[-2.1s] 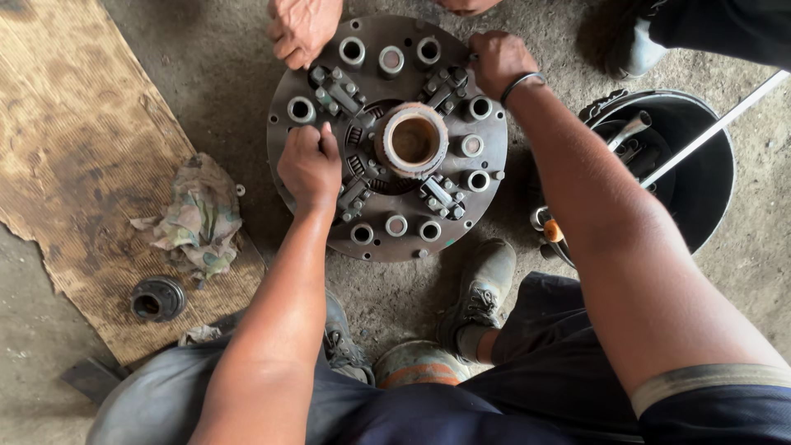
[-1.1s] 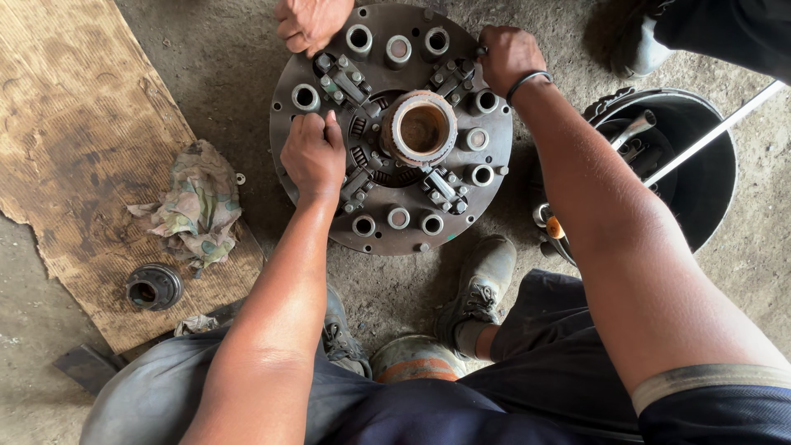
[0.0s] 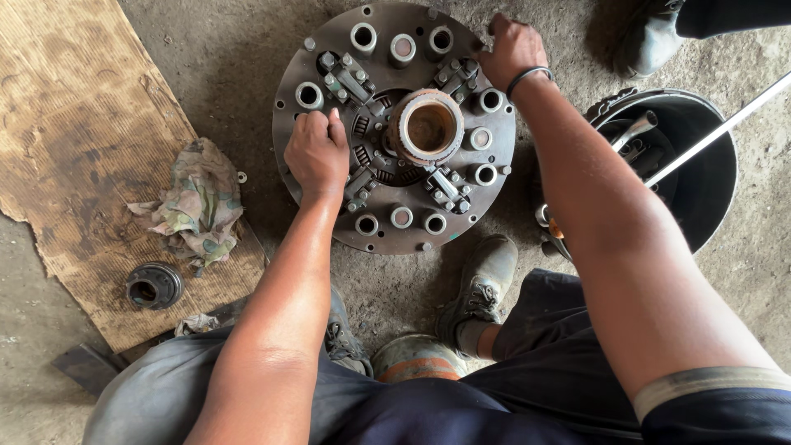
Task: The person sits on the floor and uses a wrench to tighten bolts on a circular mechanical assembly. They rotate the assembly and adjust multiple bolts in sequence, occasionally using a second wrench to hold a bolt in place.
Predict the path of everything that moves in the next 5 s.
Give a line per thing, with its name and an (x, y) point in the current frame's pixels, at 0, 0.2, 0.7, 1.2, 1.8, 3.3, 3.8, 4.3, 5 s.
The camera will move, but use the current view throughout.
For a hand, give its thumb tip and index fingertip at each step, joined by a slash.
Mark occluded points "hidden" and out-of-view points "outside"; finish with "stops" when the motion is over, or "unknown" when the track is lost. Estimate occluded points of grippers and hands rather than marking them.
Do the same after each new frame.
left hand: (335, 112)/(325, 132) (335, 112)/(325, 133) (336, 110)/(326, 131) (336, 111)/(326, 130) (337, 109)/(327, 129) (399, 187)/(406, 186) (409, 181)/(406, 186) (372, 161)/(372, 180) (290, 177)/(296, 188)
right hand: (473, 51)/(493, 34) (475, 50)/(495, 48) (477, 43)/(498, 43) (479, 43)/(499, 46) (483, 45)/(495, 37) (403, 210)/(407, 195) (414, 205)/(409, 187) (430, 225)/(428, 217) (382, 237)/(383, 232)

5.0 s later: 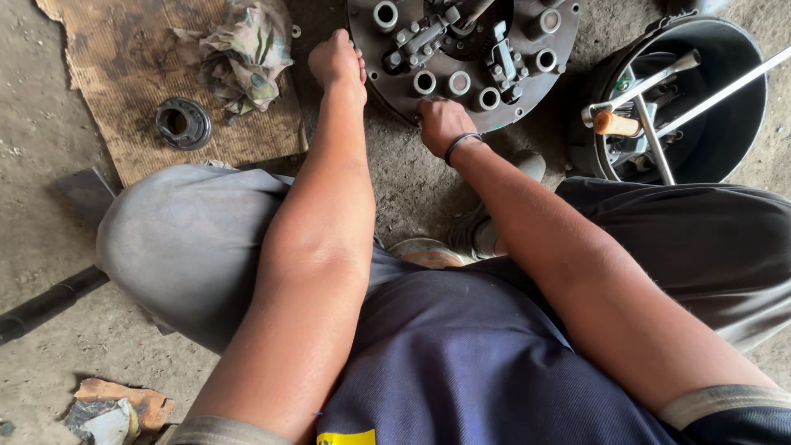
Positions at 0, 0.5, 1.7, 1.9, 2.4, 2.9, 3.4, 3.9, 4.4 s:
small steel bolt: (419, 116) (416, 119) (405, 121) hidden hidden hidden hidden hidden (412, 99)
small steel bolt: hidden hidden hidden hidden (370, 74) (369, 62) (374, 72) (364, 64) (354, 57)
left hand: (343, 32)/(347, 45) (342, 38)/(347, 50) (355, 32)/(358, 52) (358, 32)/(362, 53) (367, 48)/(371, 55) (364, 48)/(369, 50) (377, 53)/(384, 57) (381, 51)/(392, 53) (350, 45)/(352, 42)
right hand: (425, 119)/(426, 116) (414, 119)/(423, 111) (410, 120)/(418, 109) (419, 118)/(416, 115) (411, 111)/(415, 105) (414, 108)/(419, 108) (393, 98)/(413, 97) (394, 72)/(402, 49) (439, 39)/(434, 40)

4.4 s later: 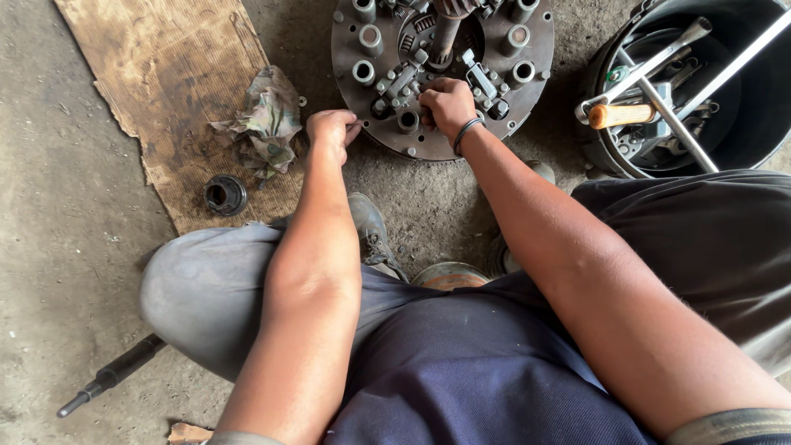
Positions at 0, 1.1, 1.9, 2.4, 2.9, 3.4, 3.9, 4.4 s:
left hand: (352, 115)/(353, 112) (357, 123)/(358, 116) (358, 122)/(362, 114) (360, 127)/(362, 114) (358, 125)/(361, 113) (360, 132)/(360, 112) (362, 125)/(353, 120) (361, 119)/(357, 114)
right hand: (422, 95)/(420, 96) (444, 84)/(439, 87) (447, 86)/(441, 88) (455, 80)/(448, 84) (457, 80)/(450, 85) (456, 80)/(450, 82) (463, 79)/(455, 80) (553, 35)/(546, 40)

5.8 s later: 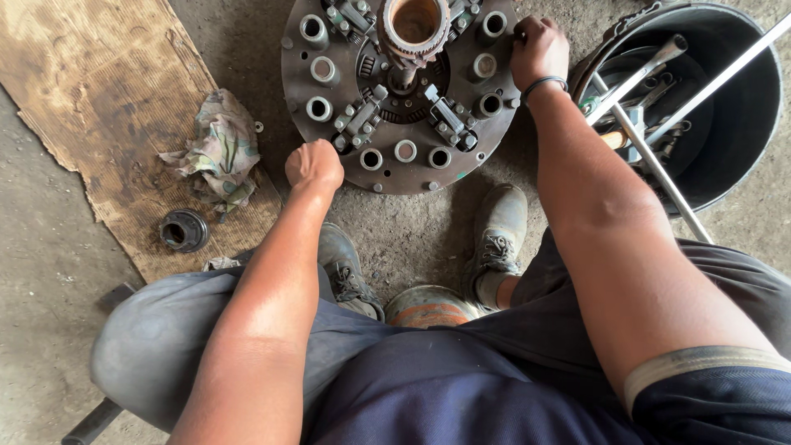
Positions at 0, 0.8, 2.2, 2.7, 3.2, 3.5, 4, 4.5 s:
hammer with orange handle: (617, 138) (617, 138) (617, 138) (617, 138) (617, 138) (629, 128) (684, 148) (751, 171)
long steel T-handle wrench: (719, 79) (719, 79) (719, 79) (719, 79) (719, 79) (719, 79) outside outside
L-shaped steel socket wrench: (630, 83) (630, 83) (630, 83) (630, 83) (630, 83) (627, 108) hidden hidden
left hand: (324, 161)/(325, 163) (325, 156)/(325, 159) (335, 152)/(331, 146) (336, 148)/(314, 147) (335, 144)/(314, 144) stops
right hand: (518, 43)/(523, 31) (512, 34)/(529, 24) (568, 67)/(578, 71) (630, 159)/(633, 153) (576, 168)/(586, 159) (574, 152)/(589, 137) (641, 132)/(642, 116) (633, 143)/(638, 135)

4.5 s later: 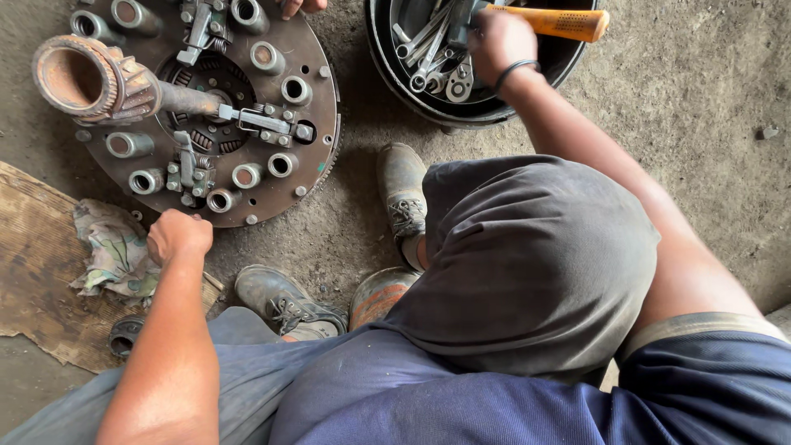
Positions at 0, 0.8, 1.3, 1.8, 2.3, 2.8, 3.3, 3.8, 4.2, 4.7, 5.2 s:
steel wrench with socket end: hidden hidden hidden hidden (354, 151) (346, 127) (348, 217) (332, 165) (339, 113) (328, 142) (356, 143)
hammer with orange handle: (531, 21) (395, 92) stops
long steel T-handle wrench: (519, 52) (218, 192) stops
left hand: (198, 217)/(187, 226) (196, 215)/(182, 218) (201, 173)/(203, 161) (263, 170)/(267, 170) (285, 169)/(272, 164) (305, 177)/(291, 175) (305, 174)/(293, 175) (298, 147)/(293, 168) (303, 174)/(311, 171) (307, 181)/(313, 181) (310, 178)/(299, 178)
right hand: (466, 38)/(470, 26) (422, 75)/(418, 57) outside unknown

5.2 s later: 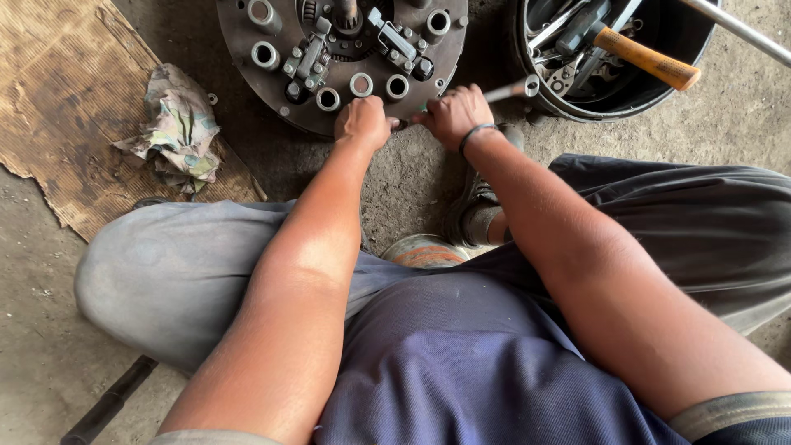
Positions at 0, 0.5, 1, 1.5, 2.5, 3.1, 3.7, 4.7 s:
steel wrench with socket end: (465, 104) (465, 87) (468, 118) (464, 139) (469, 103) (424, 185) (449, 61) (429, 172)
left hand: (397, 121)/(382, 118) (400, 126)/(384, 115) (401, 123)/(385, 117) (406, 123)/(386, 117) (400, 124)/(383, 118) (403, 121)/(385, 117) (399, 123)/(381, 116) (373, 132)/(358, 126)
right hand: (412, 116)/(437, 115) (412, 114)/(439, 105) (409, 128)/(445, 131) (417, 127)/(443, 141) (427, 125)/(460, 116) (415, 147)/(419, 180) (417, 110)/(445, 78) (389, 149)/(420, 171)

